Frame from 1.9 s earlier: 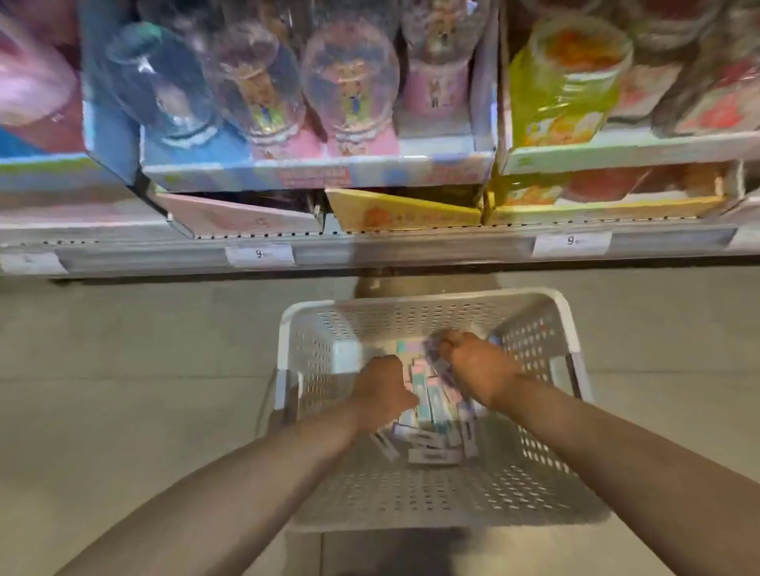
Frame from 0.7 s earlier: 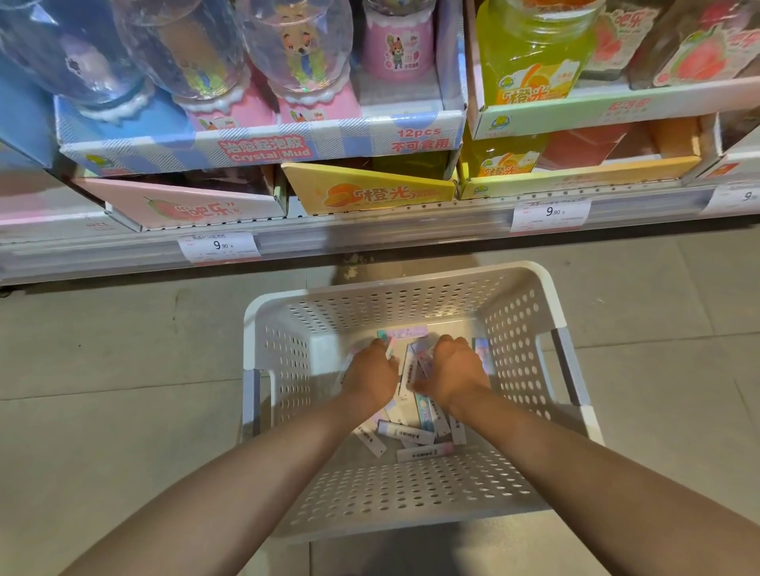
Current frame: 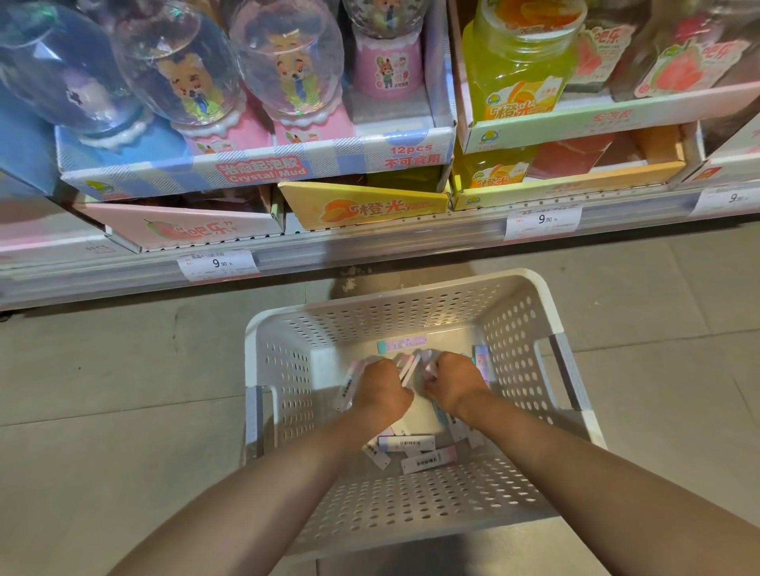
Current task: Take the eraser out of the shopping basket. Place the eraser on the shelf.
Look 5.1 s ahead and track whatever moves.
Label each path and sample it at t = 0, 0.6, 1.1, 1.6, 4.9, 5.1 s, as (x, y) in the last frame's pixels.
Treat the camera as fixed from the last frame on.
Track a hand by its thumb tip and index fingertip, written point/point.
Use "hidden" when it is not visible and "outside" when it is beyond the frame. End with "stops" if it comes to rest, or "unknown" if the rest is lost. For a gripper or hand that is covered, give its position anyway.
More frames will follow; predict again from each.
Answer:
left hand: (407, 386)/(399, 368) (396, 364)/(420, 320) unknown
right hand: (426, 370)/(427, 366) (436, 307)/(450, 304) unknown

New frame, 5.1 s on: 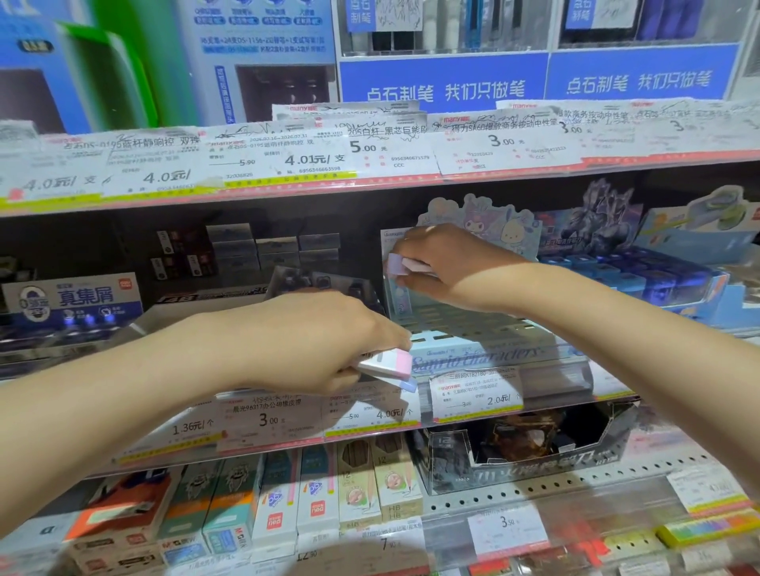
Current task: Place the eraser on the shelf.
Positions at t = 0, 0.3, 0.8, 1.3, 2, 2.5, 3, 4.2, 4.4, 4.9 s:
pink and purple eraser: (395, 267) (405, 286) hidden hidden hidden hidden hidden hidden hidden hidden
pink and purple eraser: hidden hidden (446, 274) (436, 299) (407, 272) (405, 291) (404, 295) hidden hidden hidden
pink and blue eraser: (418, 266) (428, 267) (474, 253) (466, 275) (438, 254) (436, 270) (439, 265) (435, 293) (425, 275) (414, 280)
pink and purple eraser: (392, 380) (391, 379) (396, 312) (400, 289) hidden hidden hidden (381, 285) (387, 289) (396, 374)
pink and blue eraser: (387, 363) (388, 362) (378, 305) (372, 294) (393, 361) (394, 372) (394, 372) (359, 287) (364, 290) (393, 356)
left hand: (369, 360)/(402, 344) (367, 351)/(409, 334) (402, 331)/(373, 344) (423, 323)/(423, 347) (359, 371)/(419, 324) (363, 379)/(416, 331) (367, 379)/(422, 328) (411, 298)/(371, 326) (413, 306)/(392, 325) (371, 362)/(428, 308)
right hand: (395, 274)/(409, 271) (410, 277)/(429, 283) (422, 281)/(431, 301) (405, 292)/(410, 317) (403, 268)/(398, 235) (400, 283)/(397, 263) (419, 283)/(397, 274) (426, 303)/(419, 279) (427, 268)/(434, 239) (402, 270)/(410, 243)

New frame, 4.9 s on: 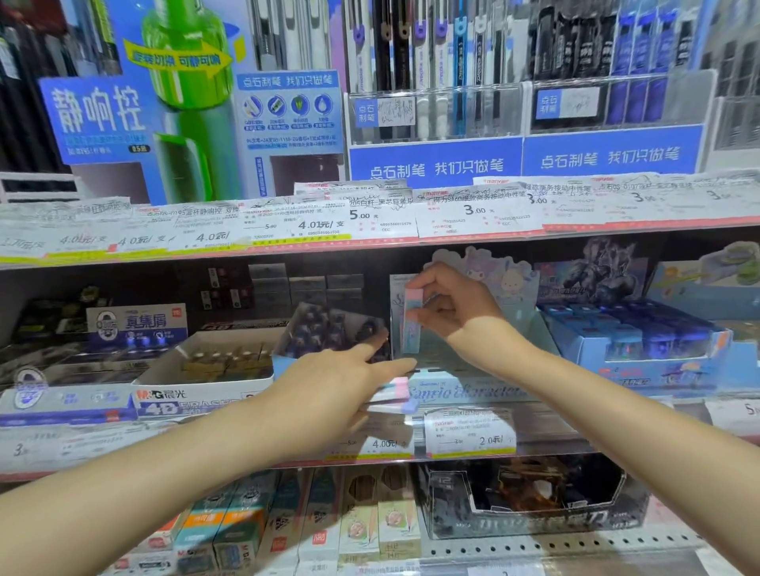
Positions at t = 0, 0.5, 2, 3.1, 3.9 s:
pink and purple eraser: (392, 406) (388, 408) (410, 374) (412, 332) (410, 341)
pink and blue eraser: (391, 390) (388, 396) (361, 390) (383, 390) (377, 366)
left hand: (371, 394)/(425, 347) (372, 408)/(420, 367) (413, 359)/(421, 398) (364, 389)/(418, 364) (371, 378)/(406, 367)
right hand: (403, 311)/(407, 288) (401, 316)/(405, 296) (434, 358)/(437, 342) (411, 318)/(404, 302) (432, 319)/(395, 308)

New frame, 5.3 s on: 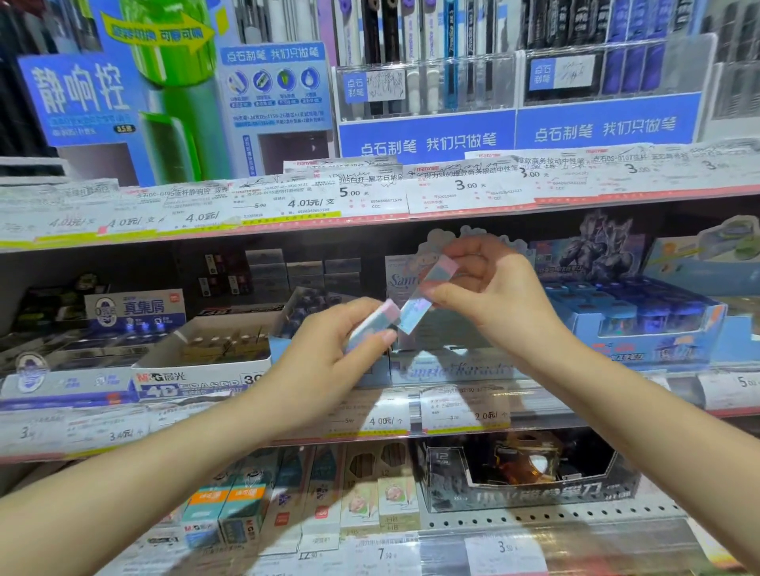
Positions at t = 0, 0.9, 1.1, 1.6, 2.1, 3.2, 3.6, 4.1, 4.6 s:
pink and blue eraser: (425, 295) (406, 326) (406, 329) hidden hidden (406, 328) stops
pink and blue eraser: hidden hidden hidden (382, 332) (435, 293) (424, 307) (426, 309) hidden hidden
pink and blue eraser: (372, 325) (383, 366) (385, 375) (366, 331) (385, 322) (380, 332) (380, 322) (381, 307) (435, 294)
left hand: (394, 328)/(403, 329) (370, 377)/(418, 348) (373, 377)/(413, 351) (410, 342)/(402, 345) (433, 321)/(427, 328) (372, 342)/(402, 319) (372, 340)/(427, 299) (390, 338)/(407, 276) (392, 337)/(418, 296)
right hand: (419, 288)/(439, 250) (411, 306)/(396, 308) (425, 309)/(397, 317) (389, 312)/(391, 305) (423, 301)/(435, 253) (442, 290)/(419, 285) (455, 287)/(423, 285) (400, 295)/(399, 296) (432, 274)/(437, 254)

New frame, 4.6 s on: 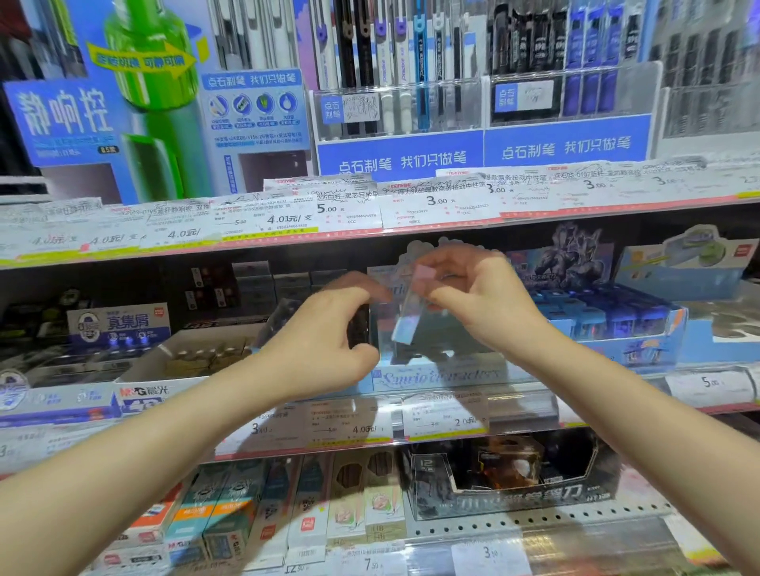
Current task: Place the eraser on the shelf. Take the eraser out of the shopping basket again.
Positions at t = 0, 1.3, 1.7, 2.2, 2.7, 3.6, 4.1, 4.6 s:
pink and blue eraser: (412, 304) (408, 311) (408, 313) (410, 318) (409, 324) (409, 324) hidden hidden
left hand: (371, 346)/(397, 306) (356, 350)/(399, 318) (354, 354)/(397, 319) (355, 354)/(400, 320) (357, 352)/(401, 319) (459, 565)/(441, 565) outside outside
right hand: (410, 284)/(413, 265) (403, 297)/(406, 287) (411, 297)/(406, 290) (437, 300)/(408, 301) (446, 307)/(401, 301) (514, 544)/(504, 536) outside outside

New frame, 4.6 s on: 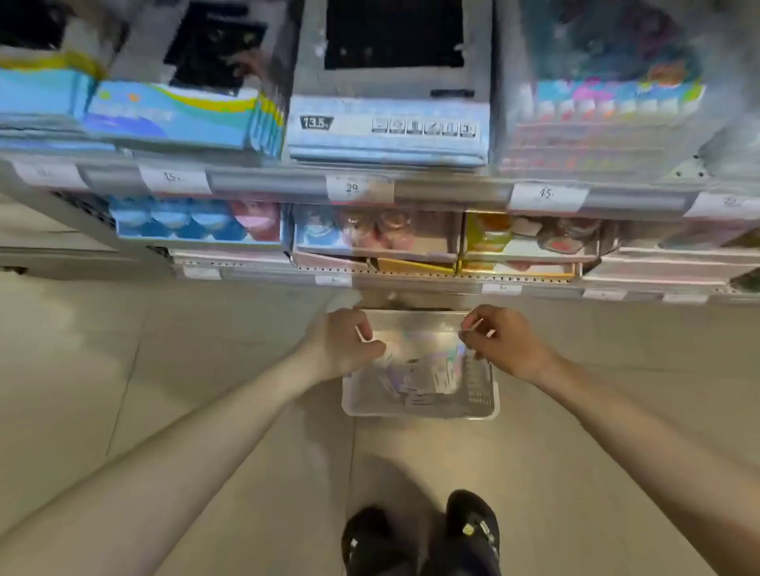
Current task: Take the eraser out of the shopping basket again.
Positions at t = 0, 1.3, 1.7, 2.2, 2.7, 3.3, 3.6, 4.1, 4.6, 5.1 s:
bunch of pastel erasers: hidden (418, 391) (417, 385) (400, 377) (403, 378) (390, 377) (391, 372) (383, 368) (397, 333) (403, 143)
bunch of pastel erasers: hidden (439, 365) (439, 371) (438, 376) (441, 367) (442, 362) (442, 361) (436, 365) (449, 346) (604, 216)
left hand: (389, 347)/(372, 345) (421, 395)/(410, 379) (418, 382)/(406, 374) (418, 379)/(411, 365) (397, 375)/(397, 367) (395, 375)/(390, 373) (393, 382)/(391, 371) (391, 376)/(391, 359) (398, 343)/(398, 348) (504, 144)/(452, 200)
right hand: (460, 331)/(462, 331) (437, 365)/(460, 346) (434, 364)/(456, 357) (423, 385)/(450, 361) (437, 373)/(448, 360) (442, 365)/(446, 359) (445, 363)/(447, 351) (434, 357)/(437, 352) (442, 330)/(437, 335) (562, 155)/(565, 172)

